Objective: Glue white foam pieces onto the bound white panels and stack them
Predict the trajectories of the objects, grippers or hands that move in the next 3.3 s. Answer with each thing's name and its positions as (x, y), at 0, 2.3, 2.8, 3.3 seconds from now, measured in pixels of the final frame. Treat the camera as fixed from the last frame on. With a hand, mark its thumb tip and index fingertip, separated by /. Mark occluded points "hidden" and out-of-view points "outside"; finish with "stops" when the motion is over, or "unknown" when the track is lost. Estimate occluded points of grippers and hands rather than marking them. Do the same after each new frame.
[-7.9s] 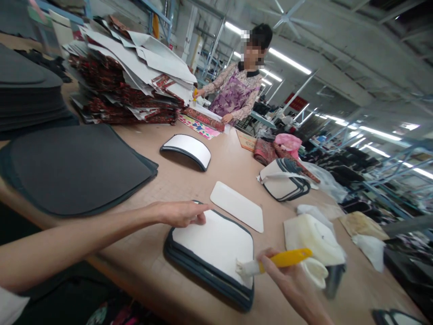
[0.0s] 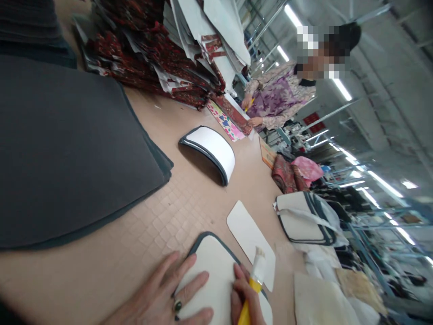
white panel with dark binding: (211, 149) (199, 158) (213, 162) hidden
left hand: outside/(213, 319) (217, 163)/(220, 145) (235, 169)/(253, 156) unknown

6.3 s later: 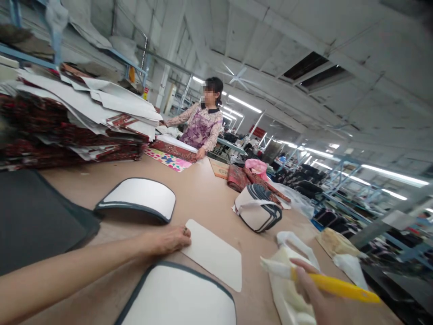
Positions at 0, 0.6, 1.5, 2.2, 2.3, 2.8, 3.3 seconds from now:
yellow-handled glue brush: (318, 282) (204, 215) (208, 217) (228, 234) (207, 232) (251, 257) (265, 264)
left hand: (181, 247)/(183, 252) (180, 253)/(178, 256) (179, 244)/(179, 252) (172, 242)/(189, 233) (173, 242)/(191, 231) (170, 242)/(192, 230) (173, 261)/(191, 234)
right hand: (283, 254)/(279, 253) (196, 211)/(198, 217) (199, 214)/(200, 219) (216, 231)/(218, 236) (198, 229)/(199, 236) (239, 253)/(242, 260) (255, 256)/(248, 247)

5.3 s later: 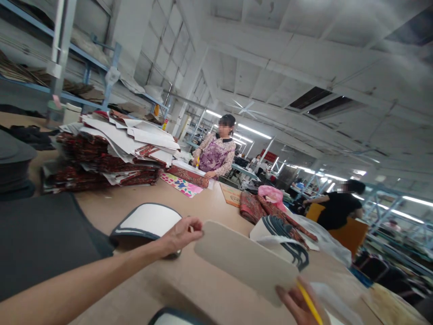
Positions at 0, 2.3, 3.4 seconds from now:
yellow-handled glue brush: (309, 302) outside outside
white foam piece: (246, 262) outside outside
left hand: (203, 234)/(200, 233) outside outside
right hand: (281, 284)/(287, 270) outside outside

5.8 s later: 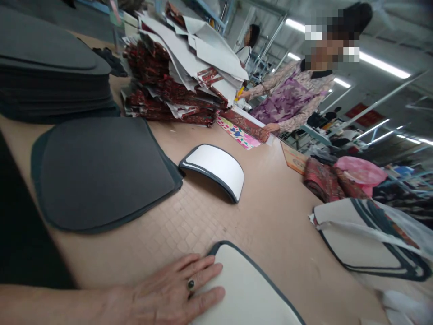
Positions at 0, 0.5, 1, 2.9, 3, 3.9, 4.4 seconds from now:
white panel with dark binding: (215, 167) (215, 167) (215, 167) (211, 169) (213, 169) (216, 167) (225, 174)
left hand: outside/(227, 299) (207, 280)/(219, 276) (233, 320)/(254, 293) (222, 165)/(223, 154) (221, 165)/(224, 154) (225, 167)/(232, 153) (229, 167)/(235, 158)

